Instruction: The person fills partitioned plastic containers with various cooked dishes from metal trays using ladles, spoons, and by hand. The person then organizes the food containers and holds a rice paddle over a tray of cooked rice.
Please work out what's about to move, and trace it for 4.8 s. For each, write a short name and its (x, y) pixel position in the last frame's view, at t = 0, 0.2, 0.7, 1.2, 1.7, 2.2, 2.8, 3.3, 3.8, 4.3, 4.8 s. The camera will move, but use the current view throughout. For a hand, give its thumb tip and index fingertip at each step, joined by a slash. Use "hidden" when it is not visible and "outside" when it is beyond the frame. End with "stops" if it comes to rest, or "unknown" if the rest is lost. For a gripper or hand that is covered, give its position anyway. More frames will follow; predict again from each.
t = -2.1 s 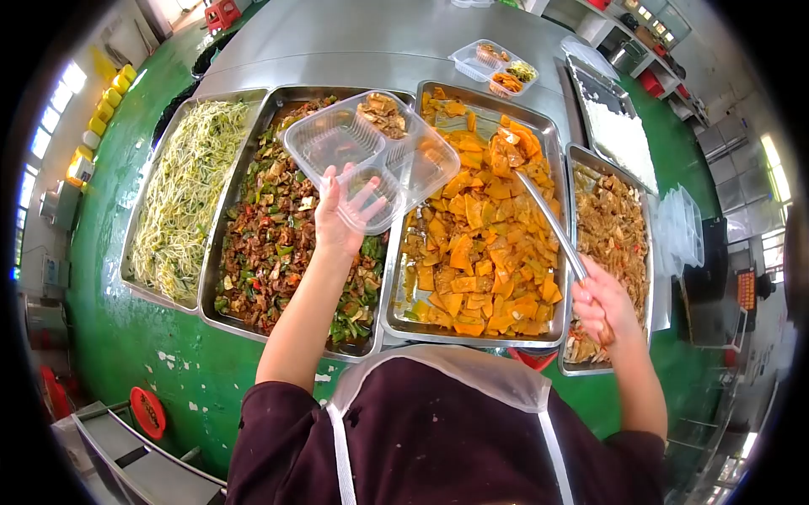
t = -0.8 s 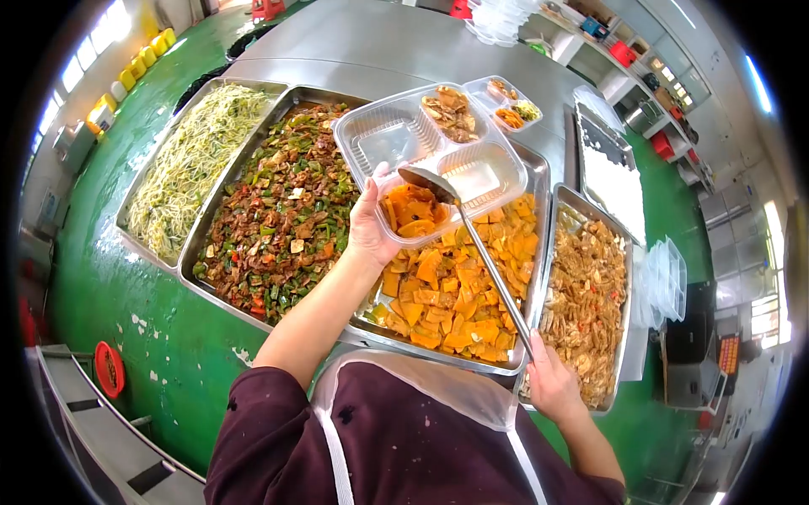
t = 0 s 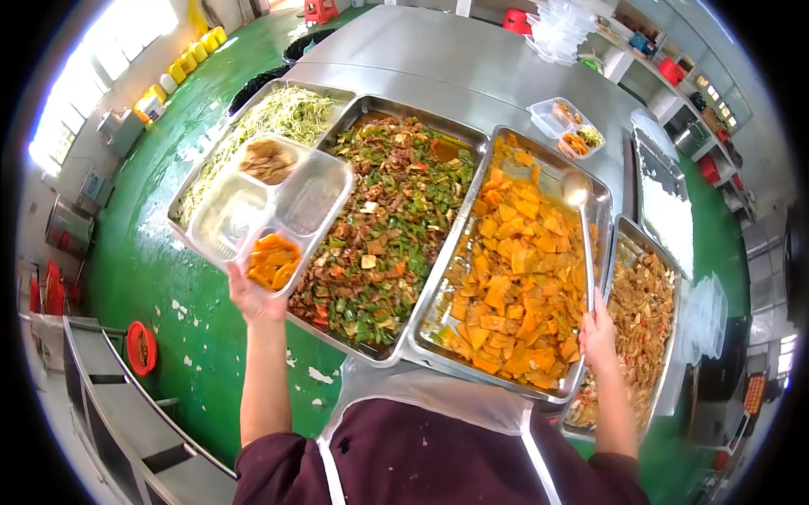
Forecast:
clear partitioned plastic container: (269, 212) (230, 196) (229, 167) (243, 153) (279, 142) (316, 150) (295, 168) (243, 183) (176, 190) (166, 172) (167, 171)
long metal ladle with wooden grip: (588, 259) (501, 188) (420, 164) (421, 165) (420, 168) (373, 203) (385, 219) (339, 224) (392, 201) (297, 115) (298, 126)
left hand: (225, 264)/(254, 233) (191, 237)/(214, 215) (185, 199)/(213, 186) (200, 181)/(232, 172) (242, 161)/(263, 154) (278, 164)/(298, 161) (252, 189)/(279, 181) (204, 213)/(234, 194) (149, 217)/(169, 203) (137, 200)/(156, 189) (138, 195)/(159, 186)
right hand: (587, 318)/(595, 287) (517, 254)/(521, 220) (433, 185)/(429, 174) (442, 183)/(435, 178) (441, 190)/(437, 182) (384, 281)/(398, 240) (431, 324)/(415, 271) (403, 317)/(374, 268) (390, 262)/(406, 231) (317, 142)/(313, 123) (319, 153)/(309, 131)

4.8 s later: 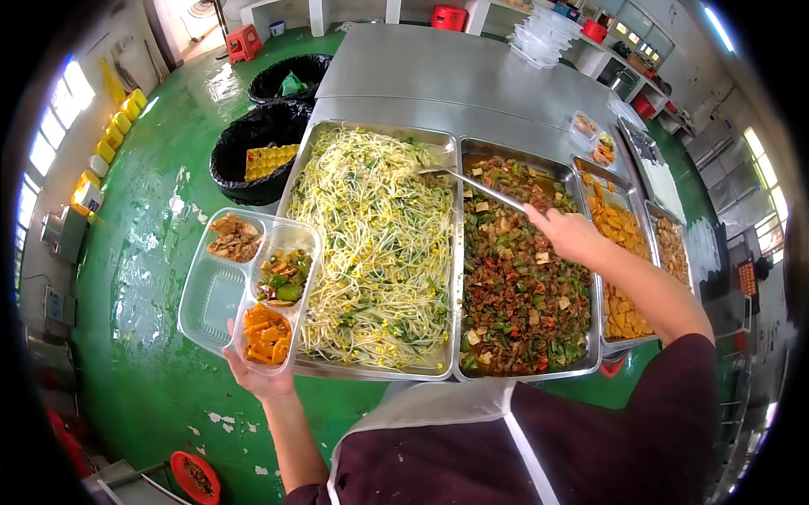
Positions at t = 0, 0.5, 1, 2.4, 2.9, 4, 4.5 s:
clear partitioned plastic container: (252, 289) (255, 285) (270, 277) (304, 250) (346, 233) (347, 218) (330, 231)
long metal ladle with wooden grip: (494, 194) (484, 194) (453, 201) (487, 217) (491, 235) (492, 241) (479, 245)
left hand: (223, 349)/(237, 316) (227, 351)/(240, 315) (238, 346)/(251, 308) (274, 295)/(284, 269) (313, 268)/(327, 244) (323, 253)/(321, 234) (299, 265)/(309, 244)
right hand: (556, 229)/(526, 203) (515, 230)/(497, 209) (477, 227)/(463, 217) (514, 249)/(498, 231) (519, 293)/(501, 254) (568, 310)/(545, 276) (562, 305)/(533, 273)

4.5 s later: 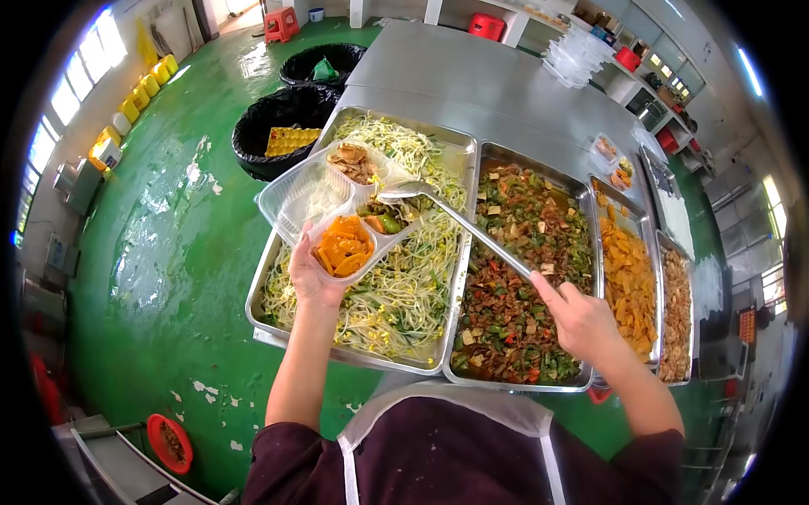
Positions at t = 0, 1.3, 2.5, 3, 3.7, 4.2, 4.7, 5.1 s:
clear partitioned plastic container: (341, 207) (298, 224) (340, 237) (335, 226) (336, 214) (375, 233) (372, 230) (381, 235)
long metal ladle with wooden grip: (485, 239) (487, 305) (500, 301) (494, 310) (517, 314) (544, 261) (534, 302) (537, 273)
left hand: (306, 235)/(319, 218) (235, 252)/(259, 235) (279, 264)/(308, 245) (274, 253)/(303, 237) (284, 243)/(303, 224) (317, 256)/(338, 239) (314, 255)/(335, 236) (323, 261)/(343, 238)
right hand: (561, 311)/(536, 273) (543, 371)/(521, 338) (561, 387)/(557, 348) (531, 381)/(519, 347) (571, 396)/(550, 362) (576, 381)/(577, 335) (568, 396)/(560, 356) (575, 374)/(581, 332)

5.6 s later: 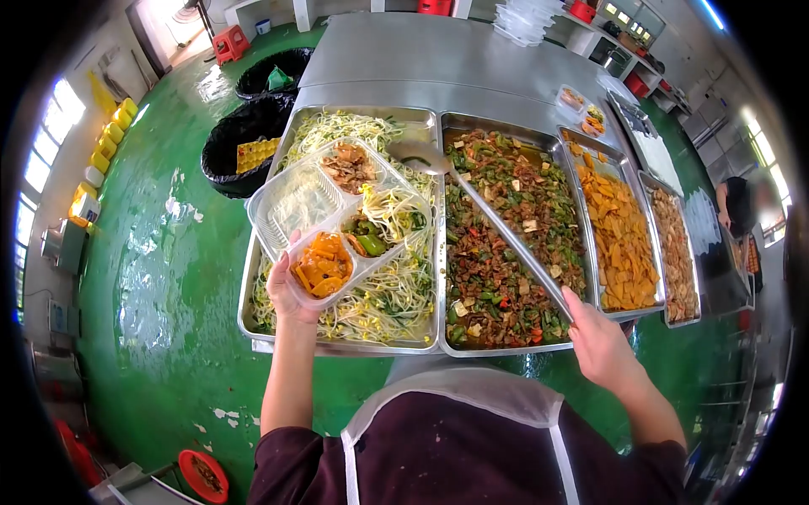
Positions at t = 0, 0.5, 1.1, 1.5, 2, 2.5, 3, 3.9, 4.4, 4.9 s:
clear partitioned plastic container: (336, 218) (321, 198) (307, 201) (345, 211) (427, 209) (542, 219) (590, 238) (554, 253) (548, 259) (549, 261)
long metal ladle with wooden grip: (506, 232) (486, 291) (479, 279) (481, 236) (559, 250) (633, 285) (652, 281) (646, 278) (648, 275) (636, 286)
left hand: (284, 254)/(302, 230) (291, 239)/(298, 215) (286, 244)/(289, 221) (305, 246)/(315, 219) (379, 237)/(384, 213) (512, 241)/(504, 220) (576, 256)/(556, 229) (526, 277)/(508, 241) (516, 282)/(503, 251) (507, 282)/(505, 252)
right hand: (573, 330)/(569, 288) (552, 361)/(529, 332) (552, 366)/(531, 330) (572, 318)/(551, 282) (618, 342)/(614, 311) (650, 361)/(660, 332) (672, 360)/(675, 330) (686, 337)/(686, 309) (683, 347)/(681, 314) (673, 346)/(670, 314)

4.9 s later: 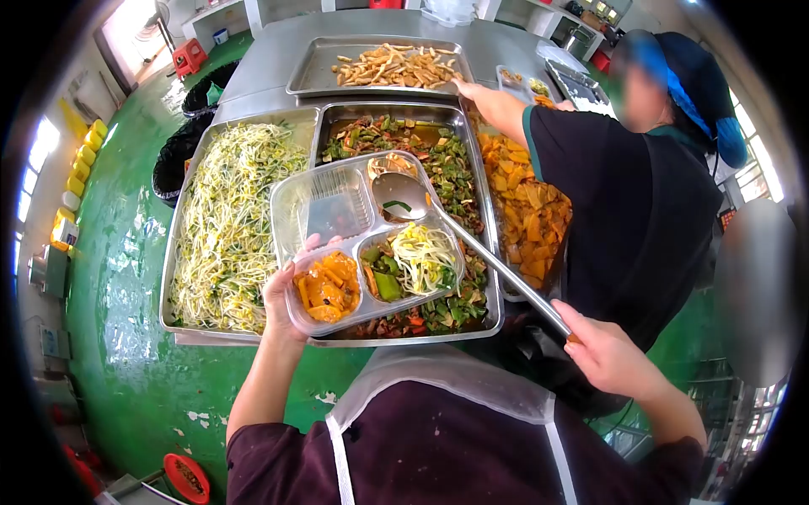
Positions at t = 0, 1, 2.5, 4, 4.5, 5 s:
clear partitioned plastic container: (367, 241) (377, 223) (412, 157) (418, 119) (438, 132) (442, 133)
long metal ladle with wooden grip: (494, 263) (496, 247) (496, 85) (512, 80) (528, 125) (525, 110)
left hand: (289, 266)/(320, 237) (304, 254)/(331, 225) (384, 190)/(395, 182) (402, 135)/(384, 133) (411, 141)/(402, 141) (415, 140)/(405, 141)
right hand: (571, 346)/(558, 299) (566, 335)/(560, 287) (502, 93)/(507, 95) (546, 98)/(528, 94) (580, 154)/(557, 138) (591, 145)/(570, 123)

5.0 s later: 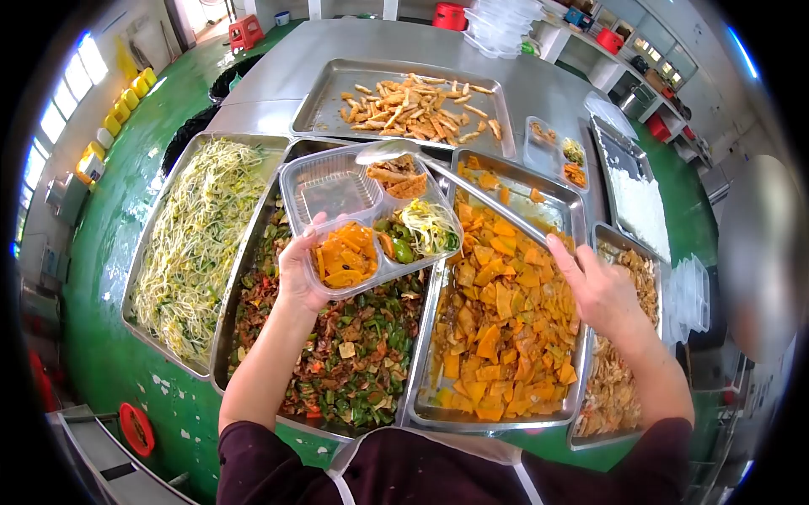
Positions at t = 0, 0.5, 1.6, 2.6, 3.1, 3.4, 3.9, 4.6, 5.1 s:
clear partitioned plastic container: (369, 216) (370, 223) (435, 227) (359, 272) (330, 250) (325, 251) (321, 250) (318, 253) (327, 248)
long metal ladle with wooden grip: (490, 202) (502, 206) (569, 238) (594, 155) (572, 154) (570, 157) (567, 161) (571, 149) (581, 168)
left hand: (312, 232)/(328, 216) (310, 239)/(329, 221) (375, 253)/(387, 219) (319, 346)/(323, 295) (282, 315)/(301, 282) (279, 314)/(299, 283) (277, 317)/(295, 284) (274, 318)/(292, 285) (282, 313)/(299, 280)
right hand: (582, 276)/(555, 239) (587, 293)/(568, 252) (612, 324)/(612, 282) (595, 196)/(591, 186) (569, 186)/(574, 182) (572, 186)/(571, 183) (560, 179)/(560, 178) (567, 186)/(572, 175) (586, 219)/(585, 197)

